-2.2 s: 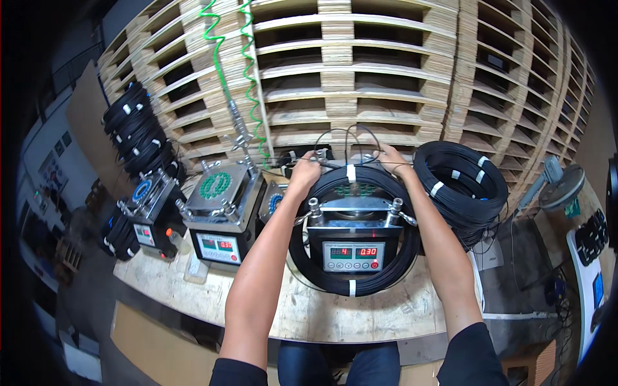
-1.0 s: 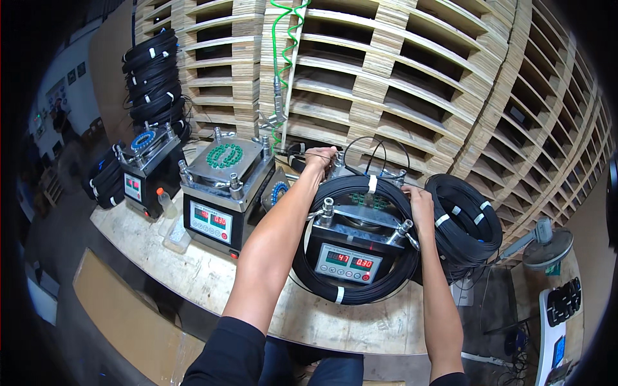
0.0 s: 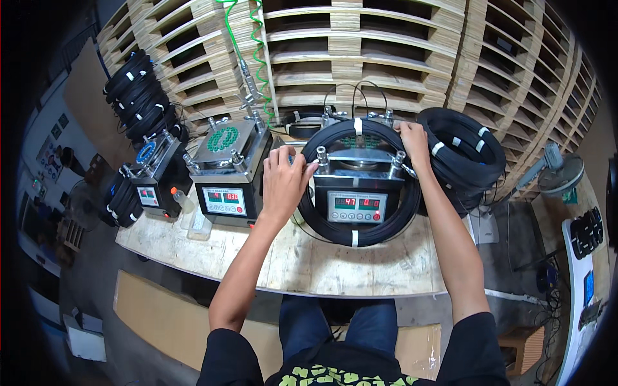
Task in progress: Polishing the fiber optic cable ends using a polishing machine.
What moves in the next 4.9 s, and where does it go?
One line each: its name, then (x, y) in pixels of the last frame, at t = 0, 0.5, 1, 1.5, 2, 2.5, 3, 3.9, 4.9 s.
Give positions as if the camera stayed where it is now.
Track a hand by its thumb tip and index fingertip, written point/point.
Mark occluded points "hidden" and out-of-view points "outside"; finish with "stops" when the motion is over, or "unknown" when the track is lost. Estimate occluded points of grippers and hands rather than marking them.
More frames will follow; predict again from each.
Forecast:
left hand: (314, 164)/(300, 164) (319, 169)/(311, 172) (327, 174)/(314, 151) (331, 171)/(306, 138) (332, 172)/(307, 139) (332, 173)/(306, 141) (333, 176)/(307, 143) (311, 153)/(302, 140) (348, 125)/(348, 122)
right hand: (402, 122)/(398, 127) (401, 124)/(398, 129) (415, 137)/(414, 140) (408, 169)/(412, 172) (408, 177)/(416, 168) (375, 177)/(378, 169) (372, 117)/(373, 114) (368, 122)/(371, 116) (375, 116)/(382, 114)

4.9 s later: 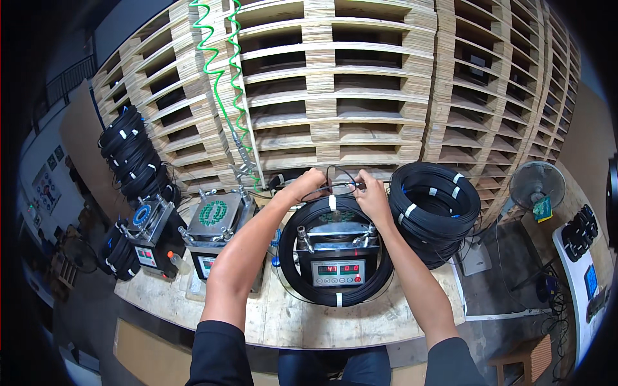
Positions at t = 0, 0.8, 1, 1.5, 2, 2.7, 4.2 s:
black fiber cable coil with blue connectors: (336, 250) (334, 253) (337, 253) (338, 254) (336, 255) (336, 252) (335, 344)
left hand: (328, 193)/(327, 190) (316, 212)/(314, 205) (306, 215)/(312, 205) (301, 219)/(299, 201) (300, 223)/(296, 203) (296, 234)/(287, 214) (301, 319)/(296, 308)
right hand: (350, 185)/(357, 182) (360, 199)/(357, 193) (362, 203)/(357, 198) (366, 220)/(363, 198) (370, 226)/(369, 206) (390, 230)/(389, 215) (375, 327)/(380, 312)

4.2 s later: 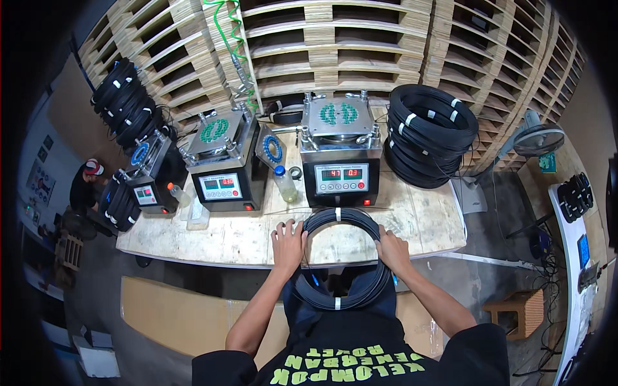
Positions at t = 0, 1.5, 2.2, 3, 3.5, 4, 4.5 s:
square metal holder plate with green sockets: (339, 115) (330, 88) (311, 87) (304, 81) stops
metal air gun on green hose: (242, 82) (242, 82) (242, 82) (242, 82) (236, 72) (278, 61) (356, 84)
left hand: (305, 234)/(300, 223) (317, 120)/(307, 98) (298, 114)/(295, 119) (249, 96)/(259, 87) (249, 67)/(249, 62) (280, 63)/(288, 59) (334, 81)/(344, 80)
right hand: (379, 243)/(384, 227) (357, 81)/(356, 84) (333, 76)/(335, 74) (368, 99)/(367, 99) (368, 97)/(368, 95) (342, 96)/(339, 92) (342, 95)/(338, 95)

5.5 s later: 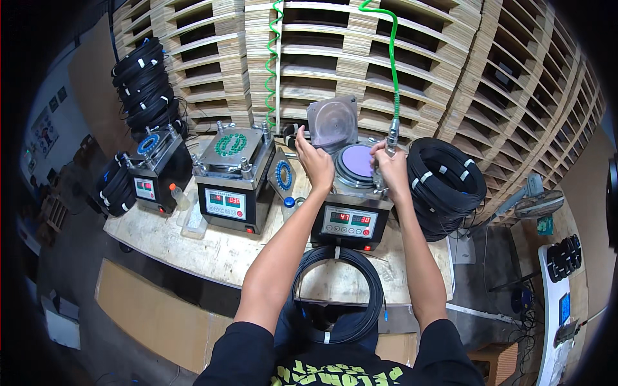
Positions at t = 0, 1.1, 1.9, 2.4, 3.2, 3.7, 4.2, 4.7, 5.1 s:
metal air gun on green hose: (388, 154) (367, 131) (420, 147) (427, 156) (416, 151) (408, 145) (412, 143) (424, 139) (423, 138)
purple polishing pad: (358, 161) (358, 161) (358, 161) (365, 160) (347, 127) (343, 125) (362, 161) stops
left hand: (316, 150)/(301, 128) (319, 155)/(297, 129) (354, 169)/(368, 151) (350, 179)/(374, 171) (344, 146)/(350, 125) (343, 144)/(346, 123) (350, 175)/(362, 167) (357, 174)/(364, 170) (367, 159)/(367, 154)
right hand: (378, 152)/(373, 155) (361, 124)/(358, 122) (404, 144)/(402, 143) (403, 155)/(400, 154) (388, 155)/(386, 154) (388, 147)/(388, 144) (391, 146)/(389, 142) (403, 140)/(402, 136) (397, 139)/(395, 136)

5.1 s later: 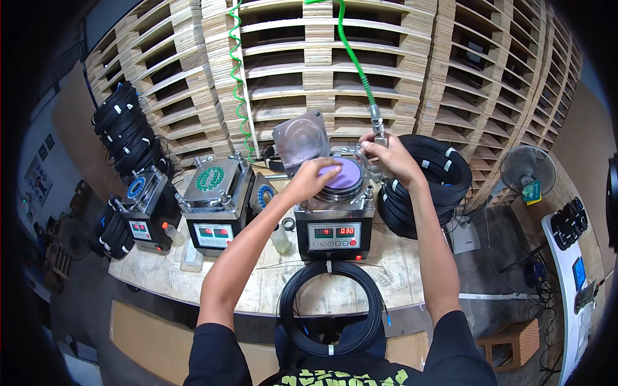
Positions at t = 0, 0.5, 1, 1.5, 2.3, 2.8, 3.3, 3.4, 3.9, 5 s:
metal air gun on green hose: (379, 143) (253, 125) (224, 137) (232, 133) stops
clear bottle with blue cap: (280, 238) (280, 238) (280, 238) (280, 238) (278, 152) (357, 147) (348, 166) (343, 166) (355, 162) (283, 152)
left hand: (338, 171)/(339, 166) (261, 96)/(264, 98) (228, 114)/(227, 115) (258, 166)/(256, 153) (288, 158)/(270, 136) (305, 145)/(293, 135) (298, 167)/(284, 151) (298, 168)/(284, 151) (294, 171)/(280, 152) (287, 152)/(270, 135)
right hand: (363, 146)/(362, 143) (355, 161)/(352, 158) (369, 168)/(362, 164) (372, 162)/(365, 162) (359, 165)/(356, 153) (353, 164)/(361, 137) (352, 153)/(352, 155) (343, 152)/(343, 154) (364, 157)/(359, 155) (343, 160)/(340, 145)

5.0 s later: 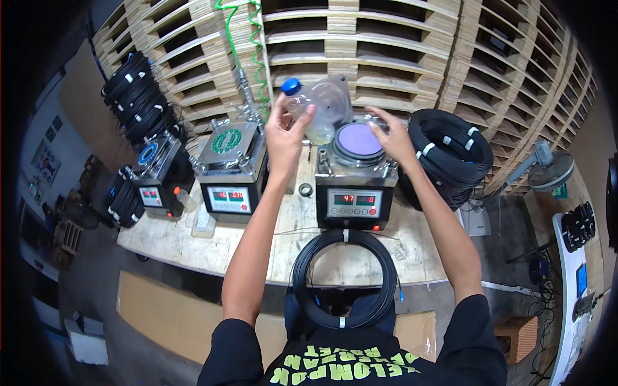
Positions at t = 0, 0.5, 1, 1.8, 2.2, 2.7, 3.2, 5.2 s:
black fiber cable coil with blue connectors: (345, 279) (345, 279) (345, 279) (345, 279) (345, 279) (345, 279) (345, 279) (286, 261)
square metal holder plate with green sockets: (328, 102) (328, 102) (328, 102) (337, 102) (364, 119) (354, 129) (352, 137) (353, 145)
clear bottle with blue cap: (307, 111) (290, 199) (292, 209) stops
left hand: (311, 113)/(292, 95) (299, 198)/(282, 186) (295, 156)/(286, 146) (314, 130)/(319, 114) (336, 141)/(335, 107) (324, 133)/(322, 120) (324, 143)/(322, 131) (259, 242)/(248, 218)
right hand: (365, 127)/(362, 111) (385, 134)/(378, 121) (388, 137)/(380, 124) (368, 95)/(362, 102) (386, 116)/(385, 108) (376, 129)/(377, 117) (373, 139)/(381, 130) (324, 230)/(333, 214)

